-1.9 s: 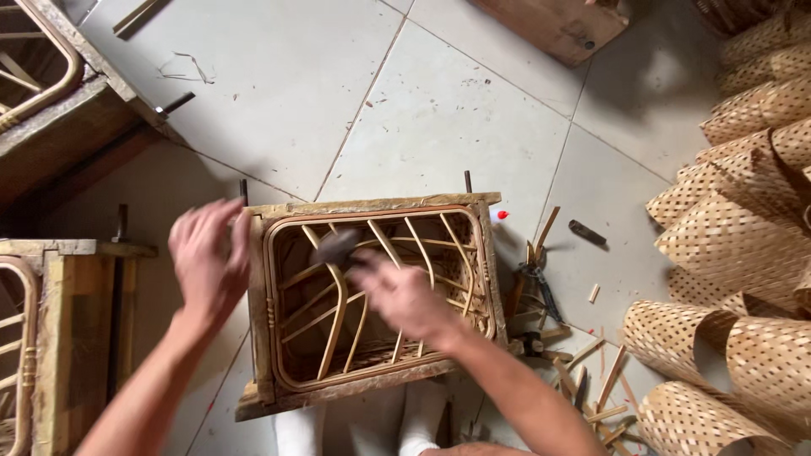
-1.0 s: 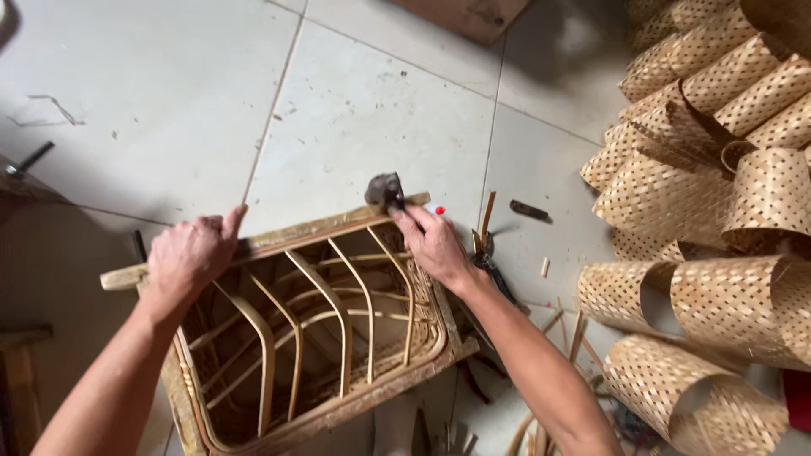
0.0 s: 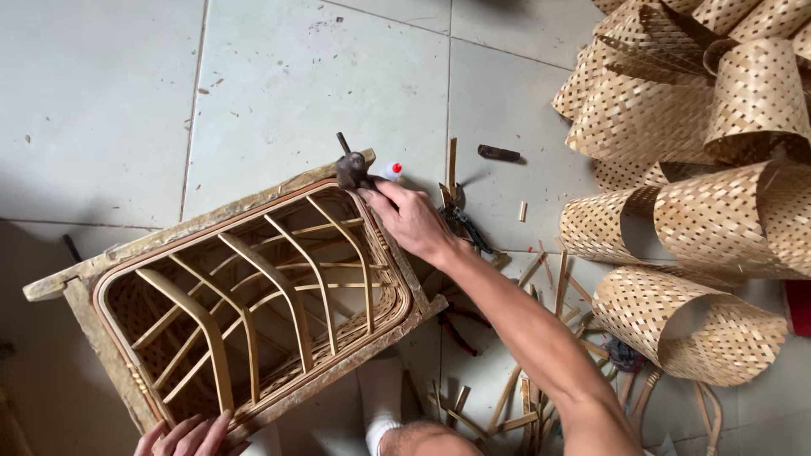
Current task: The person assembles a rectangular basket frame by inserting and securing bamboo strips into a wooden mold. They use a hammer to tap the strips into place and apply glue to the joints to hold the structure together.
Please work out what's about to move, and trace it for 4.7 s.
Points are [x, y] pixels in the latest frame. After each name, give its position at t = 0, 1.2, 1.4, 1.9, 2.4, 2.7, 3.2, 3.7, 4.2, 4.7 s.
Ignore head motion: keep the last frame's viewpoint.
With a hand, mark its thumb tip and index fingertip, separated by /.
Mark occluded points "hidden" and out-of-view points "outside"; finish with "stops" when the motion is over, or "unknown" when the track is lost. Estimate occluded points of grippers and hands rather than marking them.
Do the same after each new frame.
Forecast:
wooden mold with bamboo basket frame: [251, 308] [257, 290] [230, 223] [210, 225] [256, 232] [247, 241] [246, 220] [253, 231] [241, 265] [251, 266]
hammer with dark head: [365, 181] [435, 328] [442, 232] [407, 207] [404, 257] [405, 305] [232, 403] [447, 366] stops
small glue bottle with red cap: [392, 172] [392, 172] [392, 172] [392, 172] [392, 172] [392, 172] [392, 172] [392, 172] [392, 172] [412, 157]
left hand: [235, 444]/[222, 420] [226, 424]/[214, 397] [98, 329]/[66, 319] [201, 318]/[165, 294] [215, 350]/[194, 317] [215, 385]/[199, 354] [164, 397]/[206, 361] [281, 385]/[248, 346] [268, 404]/[240, 377] [158, 353]/[123, 333]
right hand: [374, 195]/[365, 199] [439, 344]/[435, 319] [441, 249]/[447, 245] [395, 213]/[400, 216] [398, 265]/[396, 266] [400, 319]/[399, 315] [243, 412]/[235, 394] [432, 377]/[432, 357] [449, 341]/[452, 337] [395, 154]/[410, 146]

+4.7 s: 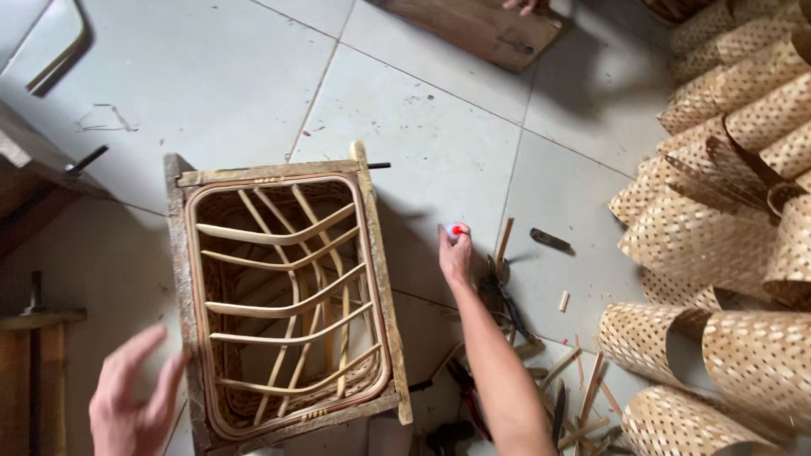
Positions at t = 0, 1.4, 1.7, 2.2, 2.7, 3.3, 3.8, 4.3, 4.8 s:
small glue bottle with red cap: [454, 233] [239, 196] [235, 198] [279, 194] [267, 193] [257, 197] [302, 195] [314, 190] [325, 192]
left hand: [184, 364]/[161, 336] [168, 229]/[158, 216] [167, 228]/[159, 215] [175, 229]/[151, 205] [174, 228]/[154, 207] [174, 230]/[166, 217] [181, 230]/[159, 208] [180, 234]/[153, 207] [177, 236]/[161, 213]
right hand: [438, 226]/[454, 222] [253, 204]/[246, 186] [252, 206]/[244, 191] [285, 203]/[284, 186] [283, 203]/[277, 189] [272, 204]/[269, 191] [305, 203]/[305, 185] [319, 199]/[318, 181] [336, 203]/[329, 186]

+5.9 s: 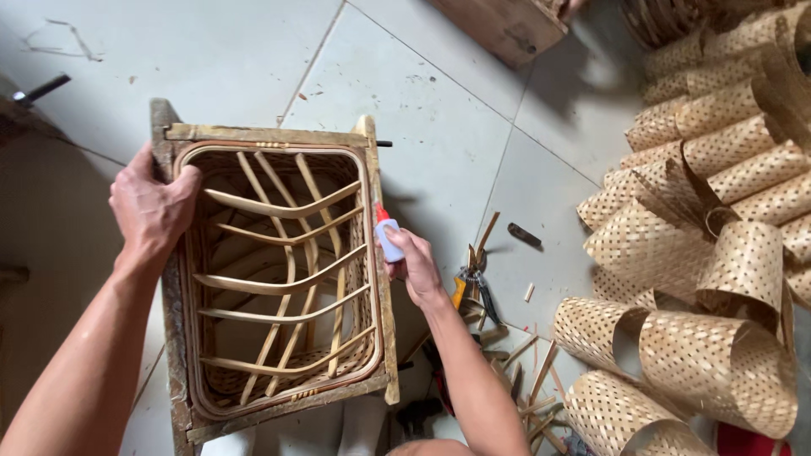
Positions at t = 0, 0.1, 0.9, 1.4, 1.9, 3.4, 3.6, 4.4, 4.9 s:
wooden mold with bamboo basket frame: [281, 275] [279, 278] [277, 277] [274, 276] [273, 271] [264, 264] [268, 260] [267, 253] [268, 253]
small glue bottle with red cap: [388, 237] [385, 235] [386, 254] [386, 265] [386, 279] [397, 393] [419, 391] [401, 362] [392, 375]
left hand: [183, 173]/[179, 158] [184, 173]/[178, 157] [180, 177]/[174, 164] [175, 177]/[165, 154] [171, 175]/[168, 158] [170, 172]/[164, 162] [176, 285]/[156, 249] [214, 419]/[172, 362] [215, 419]/[170, 363]
right hand: [393, 232]/[381, 245] [390, 229]/[379, 243] [391, 246]/[379, 261] [391, 259]/[378, 269] [389, 271]/[378, 283] [401, 393]/[387, 394] [409, 405]/[422, 375] [410, 371]/[401, 345] [403, 384]/[395, 357]

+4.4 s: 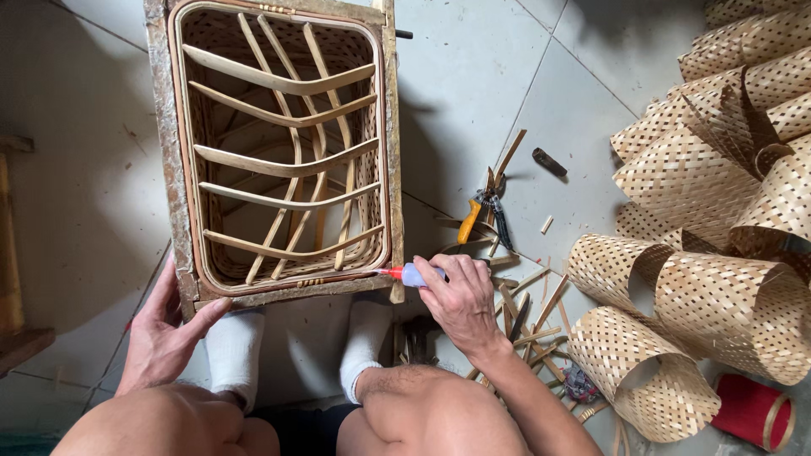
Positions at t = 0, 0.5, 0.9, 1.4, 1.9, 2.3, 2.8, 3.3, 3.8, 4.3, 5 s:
wooden mold with bamboo basket frame: [284, 149] [285, 151] [288, 148] [292, 148] [294, 151] [295, 150] [290, 144] [295, 143] stops
small glue bottle with red cap: [416, 275] [406, 286] [394, 286] [362, 291] [338, 298] [333, 302] [301, 301] [285, 307] [256, 234] [202, 239] [204, 215]
left hand: [224, 306]/[184, 248] [225, 306]/[182, 249] [228, 306]/[182, 252] [230, 308]/[186, 254] [231, 311]/[183, 257] [234, 311]/[187, 259] stops
right hand: [424, 286]/[419, 257] [416, 297]/[411, 267] [402, 297]/[398, 269] [373, 306]/[369, 278] [348, 310]/[342, 286] [339, 311]/[337, 291] [321, 315]/[319, 298] [293, 317]/[299, 296] [279, 226]/[256, 209] [215, 235]/[183, 223] [205, 191]/[187, 190]

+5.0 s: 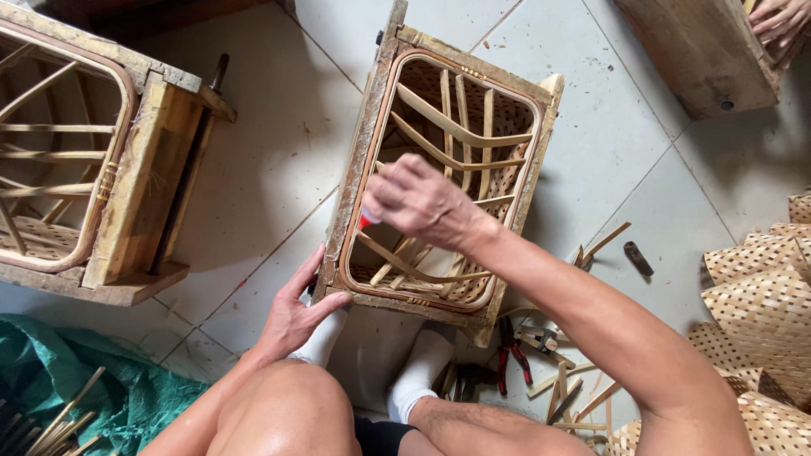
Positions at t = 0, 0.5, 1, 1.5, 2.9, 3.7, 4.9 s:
wooden mold with bamboo basket frame: [440, 180] [442, 178] [443, 178] [441, 180] [447, 197] [444, 199] [438, 201]
small glue bottle with red cap: [371, 213] [386, 180] [382, 178] [404, 128] [431, 60] [448, 36] [514, 92]
left hand: [346, 299]/[322, 245] [347, 298]/[324, 245] [348, 299]/[325, 245] [350, 298]/[326, 246] [362, 303]/[338, 253] [361, 306]/[338, 256] [355, 310]/[332, 261]
right hand: [379, 195]/[370, 190] [397, 173]/[379, 163] [391, 167]/[380, 163] [416, 120]/[400, 110] [440, 45]/[431, 37] [466, 22]/[454, 13] [511, 106]/[525, 85]

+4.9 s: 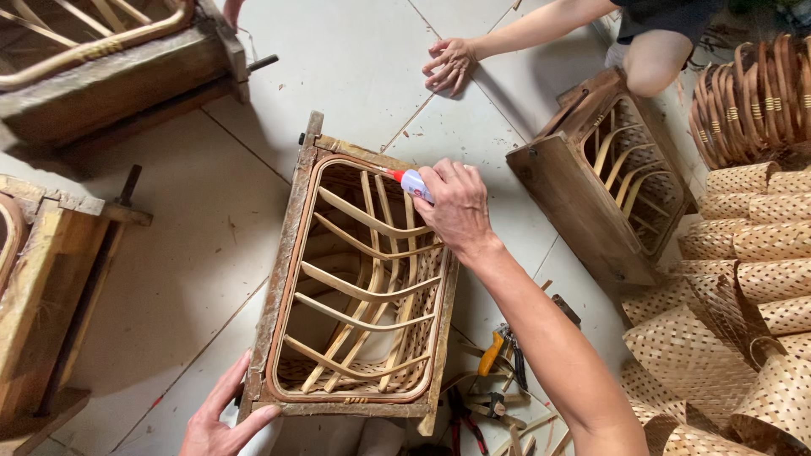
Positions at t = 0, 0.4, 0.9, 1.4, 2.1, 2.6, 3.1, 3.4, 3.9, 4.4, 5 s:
small glue bottle with red cap: [416, 184] [445, 192] [477, 199] [485, 209] [482, 266] [462, 279] [452, 318] [447, 316] [443, 364] [433, 395] [431, 434]
left hand: [274, 409]/[247, 355] [277, 406]/[252, 352] [281, 399]/[260, 344] [270, 402]/[250, 346] [263, 400]/[240, 346] [252, 409]/[234, 354] [252, 410]/[231, 356] [251, 412]/[230, 356] [248, 416]/[232, 357] [245, 418]/[222, 361] [249, 416]/[227, 356]
right hand: [415, 195]/[424, 178] [447, 203]/[455, 185] [480, 211]/[487, 195] [483, 220]/[495, 204] [480, 271]/[473, 277] [470, 271]/[453, 284] [461, 312]/[442, 318] [457, 308]/[438, 316] [453, 355]/[433, 367] [442, 388]/[424, 396] [439, 427]/[420, 434]

